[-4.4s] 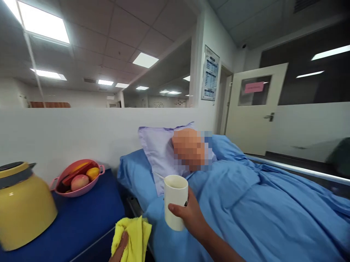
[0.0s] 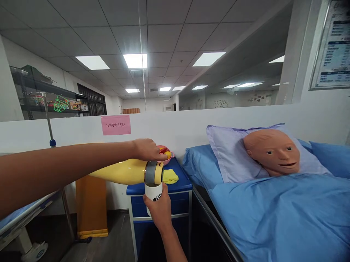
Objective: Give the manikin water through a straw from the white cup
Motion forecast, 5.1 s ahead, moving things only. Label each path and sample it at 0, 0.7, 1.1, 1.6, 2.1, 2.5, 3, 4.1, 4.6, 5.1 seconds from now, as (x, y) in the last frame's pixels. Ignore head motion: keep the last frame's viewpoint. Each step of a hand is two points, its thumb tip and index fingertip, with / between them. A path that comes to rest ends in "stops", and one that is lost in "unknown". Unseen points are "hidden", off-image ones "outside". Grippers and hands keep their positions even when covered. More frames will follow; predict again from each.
white cup with straw: (154, 196) (177, 199) (170, 201) (174, 199) (259, 211) (289, 193) (305, 190) (312, 187) (313, 190) (318, 191)
yellow cloth: (170, 176) (170, 176) (170, 176) (170, 176) (168, 173) (218, 168) (267, 174) (268, 179) (268, 181) (267, 182)
yellow thermos jug: (127, 172) (137, 158) (139, 161) (140, 163) (140, 163) hidden hidden hidden hidden hidden
left hand: (154, 156)/(163, 159) (130, 141)/(129, 138) (131, 147)/(130, 145) (140, 159)/(136, 152) (176, 178)/(174, 174) (219, 165)/(219, 163) (256, 168)/(264, 167) (257, 172)/(269, 170) (258, 172)/(267, 171) (257, 173)/(263, 172)
right hand: (146, 195)/(156, 184) (170, 197)/(179, 193) (164, 198)/(173, 194) (169, 195)/(176, 192) (250, 205)/(260, 198) (276, 189)/(284, 182) (292, 184)/(298, 179) (305, 181)/(298, 176) (308, 183)/(299, 178) (318, 182)/(304, 180)

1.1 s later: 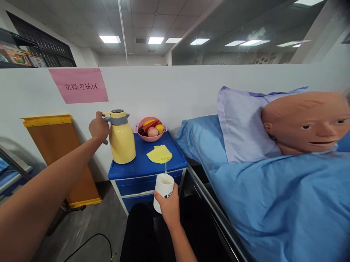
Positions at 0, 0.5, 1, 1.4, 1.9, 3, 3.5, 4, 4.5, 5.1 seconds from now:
white cup with straw: (164, 191) (170, 192) (309, 222) outside outside outside outside outside outside outside
yellow cloth: (160, 154) (160, 154) (159, 150) (230, 147) (291, 153) (288, 158) (286, 160) (284, 160) (291, 160) (286, 159)
left hand: (105, 121)/(102, 119) (119, 140)/(112, 129) (169, 156)/(166, 152) (233, 144)/(232, 141) (278, 145)/(285, 143) (274, 150)/(291, 147) (276, 150)/(286, 148) (274, 151)/(280, 149) (275, 151)/(293, 150) (276, 153)/(290, 150)
right hand: (156, 190)/(167, 180) (163, 189)/(172, 180) (297, 215)/(307, 199) (340, 187)/(348, 175) (338, 170)/(338, 161) outside/(336, 155) outside/(336, 158) outside/(340, 160) outside/(344, 161) outside/(344, 162)

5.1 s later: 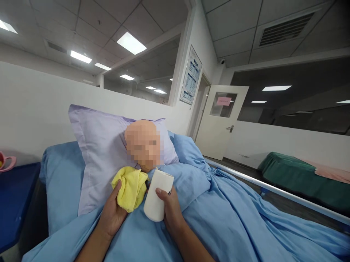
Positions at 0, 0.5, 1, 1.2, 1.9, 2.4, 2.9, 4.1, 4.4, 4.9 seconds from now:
white cup with straw: (159, 195) (166, 193) (168, 195) (169, 193) (169, 192) (167, 192) (168, 192) (166, 195) (160, 200) (157, 200)
yellow cloth: (130, 188) (128, 188) (165, 163) (159, 161) (159, 166) (163, 159) (156, 175) (143, 182) (127, 189) (124, 192)
left hand: (124, 182)/(134, 176) (125, 183)/(126, 175) (164, 174)/(166, 163) (169, 171)/(173, 161) (165, 172)/(168, 165) (163, 167)/(172, 160) (152, 180)/(164, 173) (144, 183)/(142, 171) (120, 188)/(124, 179) (110, 192)/(120, 181)
right hand: (157, 189)/(158, 180) (162, 188)/(165, 180) (165, 185)/(170, 176) (169, 183)/(173, 175) (169, 182)/(171, 176) (166, 184)/(170, 176) (166, 185)/(169, 175) (162, 188)/(167, 179) (153, 199)/(158, 187) (152, 200)/(154, 187)

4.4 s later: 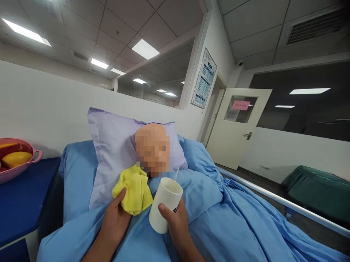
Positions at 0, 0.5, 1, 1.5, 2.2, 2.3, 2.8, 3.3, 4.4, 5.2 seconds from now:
yellow cloth: (133, 189) (131, 192) (131, 195) (133, 197) (134, 198) (134, 197) (133, 199) stops
left hand: (128, 187)/(132, 180) (118, 191)/(128, 181) (120, 191)/(132, 182) (122, 190)/(132, 182) (125, 193)/(131, 184) (125, 194)/(130, 184) (125, 194)/(130, 184) (125, 193)/(130, 186) stops
right hand: (159, 203)/(164, 191) (158, 204)/(161, 190) (160, 198)/(159, 190) (168, 190)/(161, 186) (167, 196)/(162, 189) (167, 196)/(161, 189) (166, 198)/(161, 190) (165, 199)/(161, 189) (164, 201)/(161, 189) (164, 202)/(161, 186)

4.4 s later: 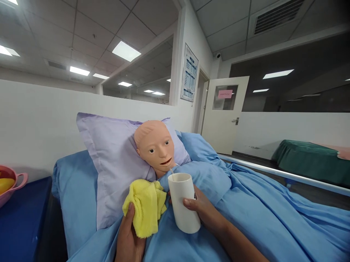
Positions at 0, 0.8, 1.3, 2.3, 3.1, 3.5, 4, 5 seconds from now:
white cup with straw: (184, 202) (184, 203) (184, 203) (195, 191) stops
yellow cloth: (145, 206) (144, 207) (144, 206) (172, 159) (169, 158) (168, 166) (175, 160) (171, 163)
left hand: (135, 203)/(137, 191) (135, 204)/(138, 193) (137, 204)/(138, 194) (178, 172)/(184, 162) (175, 167)/(184, 159) (173, 178)/(179, 168) (173, 173)/(186, 163) (179, 173)/(185, 165)
right hand: (182, 200)/(173, 188) (182, 201)/(172, 184) (181, 201)/(173, 183) (194, 184)/(192, 173) (194, 182)/(191, 174) (195, 183)/(191, 173) stops

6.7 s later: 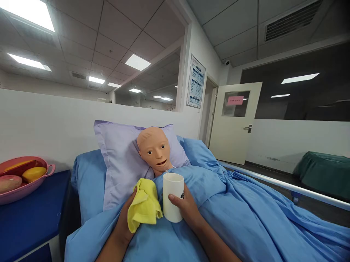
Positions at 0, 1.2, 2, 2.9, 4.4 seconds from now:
white cup with straw: (173, 197) (170, 196) (171, 193) (170, 192) (180, 191)
yellow cloth: (144, 205) (144, 204) (144, 203) (144, 203) (144, 186)
left hand: (141, 188)/(149, 188) (139, 187)/(151, 187) (140, 187)/(150, 187) (139, 188)/(149, 187) (137, 171)/(138, 171)
right hand: (168, 194)/(169, 182) (168, 189)/(166, 177) (172, 184)/(171, 178) (170, 186)/(168, 176) (179, 185)/(180, 178)

